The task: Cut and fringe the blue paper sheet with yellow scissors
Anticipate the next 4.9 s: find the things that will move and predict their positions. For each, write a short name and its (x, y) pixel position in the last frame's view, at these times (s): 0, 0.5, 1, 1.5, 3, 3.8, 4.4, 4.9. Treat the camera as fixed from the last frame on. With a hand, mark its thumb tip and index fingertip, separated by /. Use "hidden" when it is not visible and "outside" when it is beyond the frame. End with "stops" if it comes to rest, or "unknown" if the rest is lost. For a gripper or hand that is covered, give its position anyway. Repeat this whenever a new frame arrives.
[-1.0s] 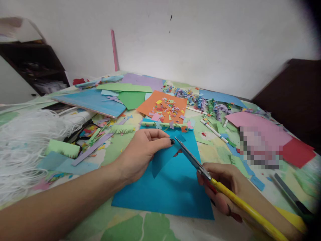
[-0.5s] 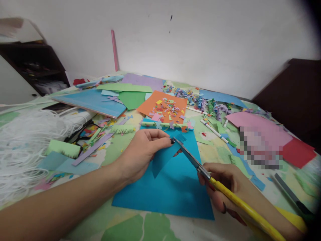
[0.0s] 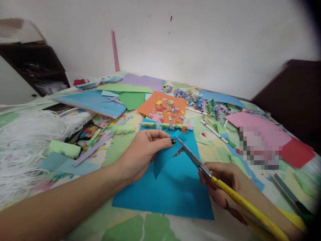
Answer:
right hand: (203, 197)/(204, 187) (209, 206)/(205, 188) (201, 203)/(204, 188) (200, 203)/(205, 188) (201, 210)/(207, 190) (219, 205)/(207, 191) (204, 209)/(205, 190) (200, 209)/(204, 189)

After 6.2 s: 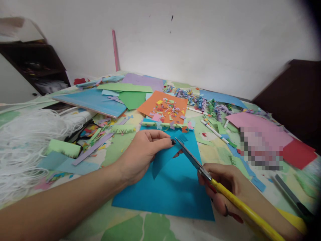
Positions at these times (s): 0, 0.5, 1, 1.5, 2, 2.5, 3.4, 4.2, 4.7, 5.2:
yellow and red handled scissors: (216, 184) (216, 184) (217, 184) (216, 184) (216, 184) (216, 183) (216, 184) (216, 183) (223, 187) (249, 167)
small blue paper strip: (168, 153) (168, 153) (169, 153) (168, 153) (168, 153) (168, 153) (168, 153) (169, 153) (167, 149) (180, 127)
left hand: (180, 141)/(173, 143) (179, 141)/(173, 142) (179, 139)/(172, 142) (177, 141)/(171, 144) (177, 140)/(171, 143) (177, 140)/(171, 143) (178, 140)/(172, 143) (178, 139)/(173, 141) (178, 135)/(171, 139) (193, 115)/(175, 122)
right hand: (202, 213)/(206, 192) (198, 206)/(204, 190) (201, 202)/(205, 189) (216, 205)/(204, 191) (205, 208)/(204, 191) (199, 205)/(205, 190) (203, 208)/(204, 190) (199, 203)/(204, 190) (211, 213)/(205, 191) (255, 182)/(221, 171)

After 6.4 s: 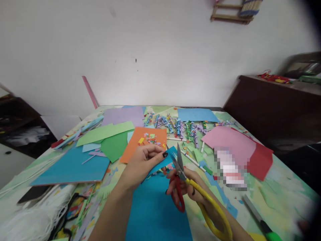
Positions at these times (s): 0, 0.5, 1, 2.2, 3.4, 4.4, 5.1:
yellow and red handled scissors: (189, 183) (188, 171) (187, 178) (192, 185) (192, 183) stops
small blue paper strip: (161, 163) (163, 158) (163, 155) (171, 162) (171, 159) stops
left hand: (171, 153)/(168, 155) (169, 151)/(164, 155) (168, 146)/(166, 151) (174, 154)/(171, 161) (172, 152)/(171, 159) stops
right hand: (188, 190)/(169, 179) (188, 170)/(177, 178) (191, 182)/(175, 184) (197, 197)/(178, 189) (196, 192)/(179, 190) (190, 191)/(182, 189) (179, 198)/(183, 190)

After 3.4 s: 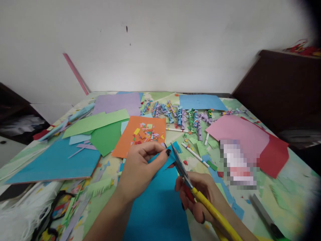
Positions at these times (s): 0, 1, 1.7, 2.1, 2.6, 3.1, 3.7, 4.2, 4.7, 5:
right hand: (202, 214)/(177, 196) (194, 214)/(181, 197) (177, 215)/(182, 198) (176, 218)/(185, 199) (177, 219)/(183, 200) (180, 219)/(185, 200) (179, 218)/(186, 200) (208, 218)/(182, 204) (206, 221)/(182, 200) (178, 214)/(183, 201)

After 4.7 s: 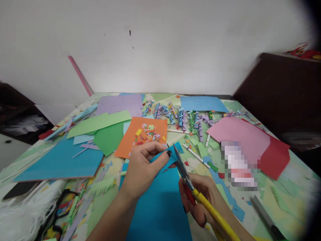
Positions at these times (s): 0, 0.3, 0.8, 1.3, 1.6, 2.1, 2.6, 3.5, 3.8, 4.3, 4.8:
right hand: (207, 218)/(183, 200) (180, 212)/(184, 201) (178, 216)/(187, 201) (177, 215)/(188, 201) (178, 211)/(188, 200) (206, 216)/(181, 198) (200, 215)/(183, 200) (177, 212)/(186, 200) (197, 211)/(182, 198) (203, 216)/(181, 197) (178, 211)/(185, 200)

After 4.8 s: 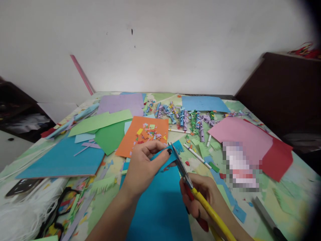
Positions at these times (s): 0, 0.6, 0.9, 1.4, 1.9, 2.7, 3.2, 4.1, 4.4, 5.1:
right hand: (180, 211)/(186, 200) (179, 212)/(188, 199) (183, 209)/(188, 200) (203, 213)/(182, 197) (190, 211)/(186, 201) (178, 207)/(187, 199) (203, 217)/(181, 196) (182, 209)/(186, 198) (177, 207)/(188, 199) (179, 208)/(188, 198)

